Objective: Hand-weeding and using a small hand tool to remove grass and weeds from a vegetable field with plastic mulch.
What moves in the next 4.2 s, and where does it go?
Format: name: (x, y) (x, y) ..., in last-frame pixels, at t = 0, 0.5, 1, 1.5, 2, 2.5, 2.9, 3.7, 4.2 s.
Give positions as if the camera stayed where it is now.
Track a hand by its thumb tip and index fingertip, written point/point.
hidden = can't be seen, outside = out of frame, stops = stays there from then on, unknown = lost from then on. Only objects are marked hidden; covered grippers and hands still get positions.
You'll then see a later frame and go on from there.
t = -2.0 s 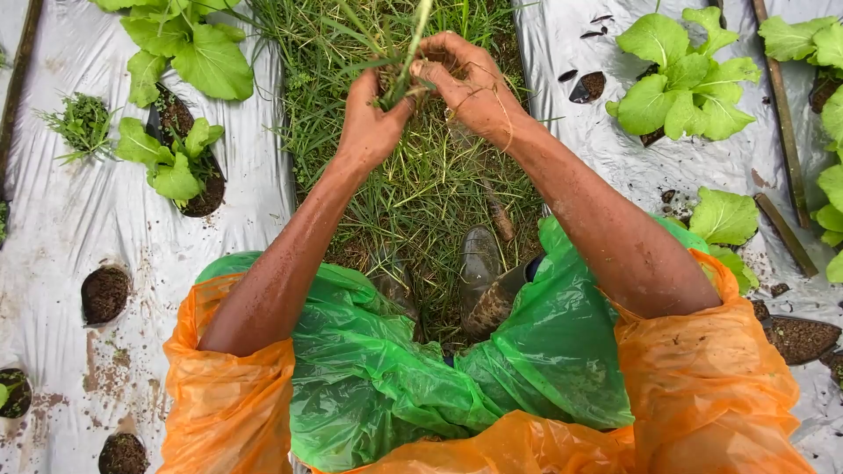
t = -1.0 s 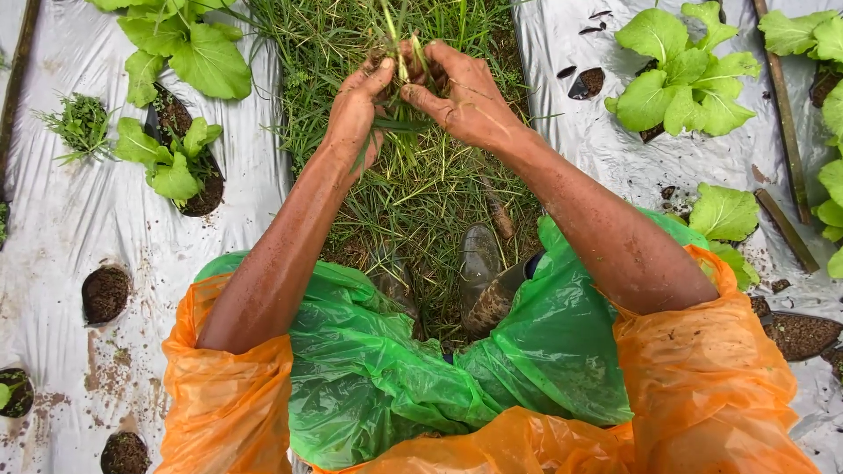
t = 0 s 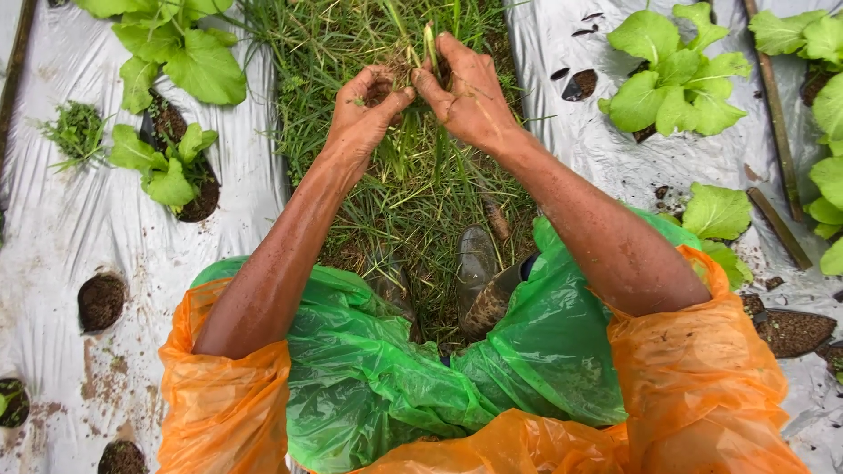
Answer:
uprooted grass weed clump: (411, 74) (513, 11) (716, 125) (725, 155) (725, 149) (725, 150) (725, 151) (709, 145) (712, 145)
left hand: (409, 89)/(400, 82) (496, 38)/(497, 14) (692, 136)/(691, 129) (687, 157)/(703, 148) (716, 161)/(715, 154) (701, 164)/(716, 150) (704, 166)/(713, 157) (690, 161)/(699, 153) (682, 159)/(695, 149)
right hand: (417, 67)/(431, 77) (538, 26)/(528, 30) (722, 143)/(718, 134) (742, 172)/(728, 172) (722, 164)/(715, 160) (730, 168)/(722, 162) (729, 169)/(717, 163) (706, 162)/(706, 154) (718, 165)/(706, 160)

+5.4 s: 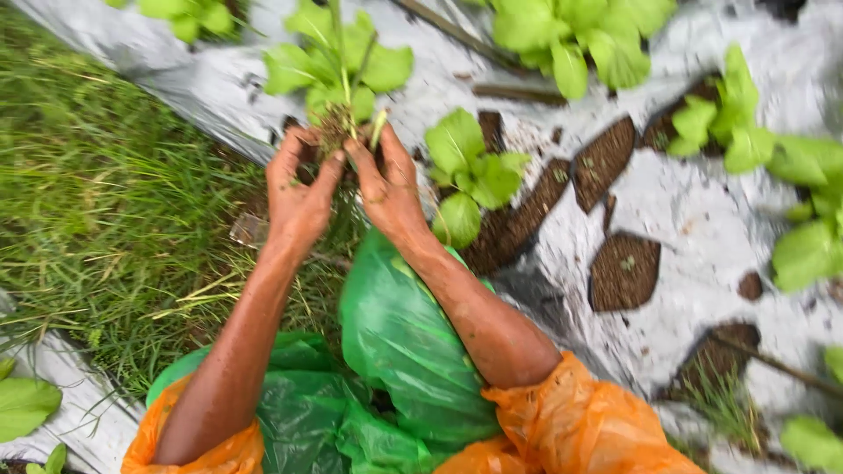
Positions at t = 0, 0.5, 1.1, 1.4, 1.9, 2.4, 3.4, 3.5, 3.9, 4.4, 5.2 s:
uprooted grass weed clump: (340, 126) (69, 262) outside outside (48, 389) (47, 379) (38, 371) (20, 381) (16, 388) outside (13, 399)
left hand: (338, 150)/(332, 136) (98, 286)/(77, 286) outside outside (61, 403)/(36, 408) (75, 379)/(45, 379) (50, 374)/(36, 369) (32, 381)/(31, 373) (26, 391)/(11, 395) outside/(3, 407) (12, 408)/(11, 409)
right hand: (352, 137)/(350, 139) (69, 268)/(59, 261) outside (13, 430)/(10, 424) (63, 370)/(49, 381) (46, 381)/(56, 384) (49, 373)/(52, 370) (39, 390)/(39, 386) (60, 390)/(69, 382) (37, 392)/(60, 379) (44, 385)/(46, 386)

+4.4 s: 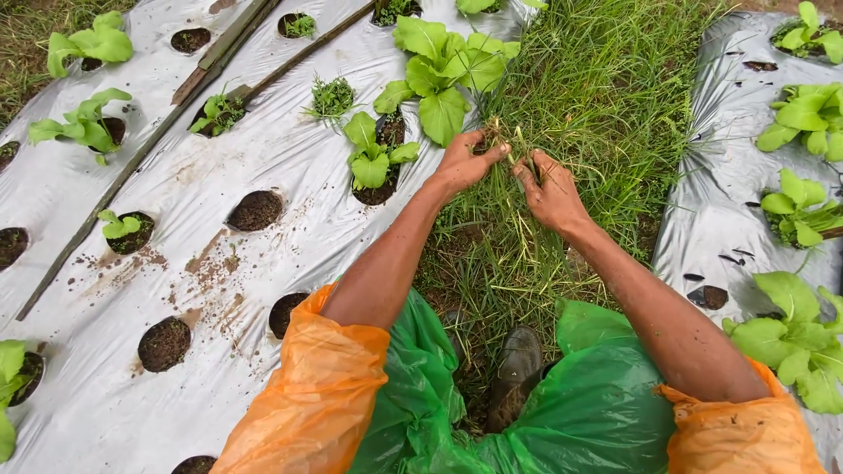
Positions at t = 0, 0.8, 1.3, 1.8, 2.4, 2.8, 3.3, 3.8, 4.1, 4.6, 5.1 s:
uprooted grass weed clump: (507, 142) (509, 153) (522, 151) (526, 159) (556, 158) (532, 144) (587, 181) (588, 180) (621, 187) (671, 208) (651, 204)
left hand: (507, 149)/(485, 139) (508, 156)/(476, 140) (531, 153)/(494, 132) (529, 165)/(515, 135) (535, 158)/(549, 145) (529, 139)/(522, 123) (591, 196)/(600, 191) (592, 200)/(568, 155) (633, 202)/(629, 187) (671, 232)/(669, 213) (632, 211)/(644, 181)
right hand: (516, 168)/(517, 175) (528, 174)/(528, 176) (528, 172)/(523, 163) (537, 178)/(531, 182) (570, 186)/(560, 170) (584, 220)/(576, 207) (582, 209)/(587, 208) (608, 205)/(608, 206) (623, 214)/(616, 205) (664, 240)/(666, 234) (658, 245)/(658, 235)

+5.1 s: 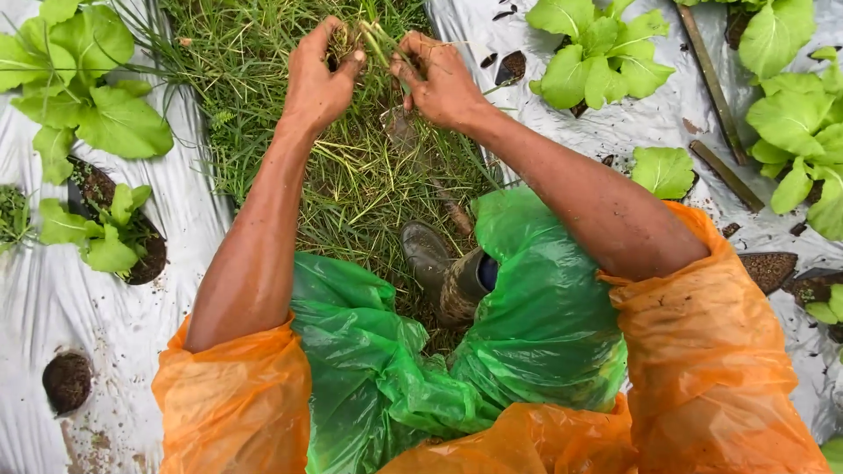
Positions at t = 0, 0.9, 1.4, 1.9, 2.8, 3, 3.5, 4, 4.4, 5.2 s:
uprooted grass weed clump: (362, 42) (350, 72) (279, 79) (248, 92) (284, 85) (280, 78) (284, 78) (286, 110) (254, 83) (263, 72)
left hand: (355, 65)/(339, 21) (359, 98)/(344, 57) (293, 100)/(260, 77) (198, 69)/(173, 71) (294, 65)/(273, 46) (274, 54)/(240, 34) (302, 92)/(278, 63) (292, 129)/(278, 98) (273, 91)/(237, 69) (283, 87)/(244, 56)
right hand: (405, 77)/(392, 71) (411, 13)/(406, 3) (316, 109)/(311, 102) (322, 97)/(333, 95) (301, 97)/(296, 100) (306, 84)/(315, 83) (310, 91)/(315, 100) (331, 58)/(334, 73) (397, 145)/(385, 118) (328, 109)/(326, 114)

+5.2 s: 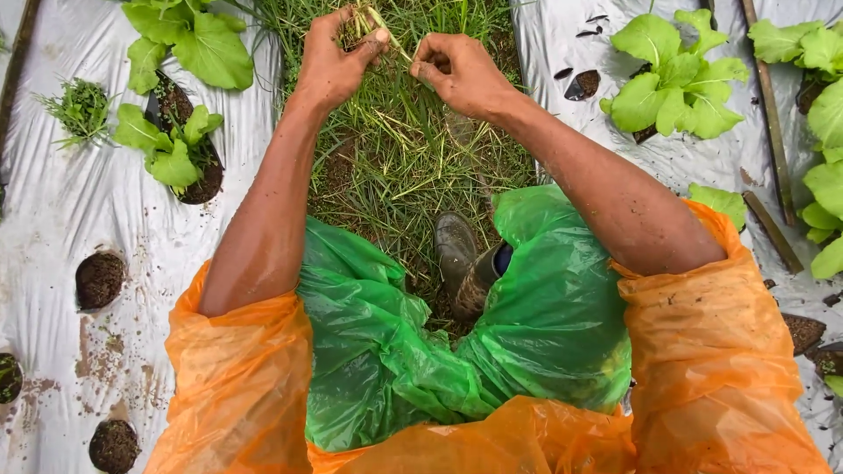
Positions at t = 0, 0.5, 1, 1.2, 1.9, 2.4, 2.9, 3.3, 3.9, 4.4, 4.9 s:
uprooted grass weed clump: (371, 26) (376, 26) (390, 37) (379, 28) (380, 37) (377, 39) (397, 25) (397, 29) (400, 28) (402, 27) (412, 33)
left hand: (383, 46)/(355, 10) (380, 45)/(364, 13) (395, 65)/(373, 34) (384, 44)/(383, 40) (393, 35)/(390, 25) (367, 14)/(376, 13) (378, 33)/(376, 2) (388, 18)/(385, 2) (401, 32)/(393, 38) (400, 50)/(401, 38) (411, 57)/(398, 37)
right hand: (420, 75)/(419, 78) (438, 51)/(439, 59) (424, 56)/(430, 66) (426, 60)/(428, 68) (408, 64)/(413, 61) (436, 41)/(435, 47) (411, 45)/(409, 43) (397, 50)/(413, 49) (404, 44)/(404, 44) (413, 56)/(409, 65) (428, 59)/(425, 53)

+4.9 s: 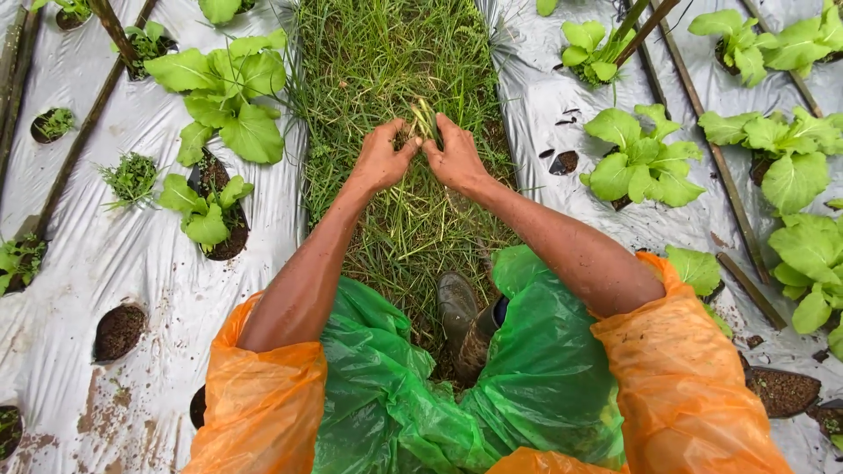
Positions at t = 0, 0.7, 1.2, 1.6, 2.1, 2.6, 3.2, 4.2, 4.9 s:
uprooted grass weed clump: (419, 124) (415, 117) (410, 123) (406, 123) (410, 111) (405, 115) (401, 122) (390, 154) (392, 153)
left hand: (418, 142)/(407, 127) (415, 139)/(405, 135) (411, 131)/(403, 125) (391, 118)/(386, 117) (411, 120)/(402, 111) (394, 106)/(389, 115) (407, 113)/(402, 108) (394, 165)/(386, 165) (396, 167)/(390, 165)
right hand: (431, 143)/(429, 138) (434, 142)/(425, 138) (425, 145)/(421, 146) (438, 149)/(433, 149) (424, 139)/(430, 112) (432, 146)/(418, 145) (417, 146)/(415, 150) (425, 166)/(402, 168) (431, 166)/(405, 160)

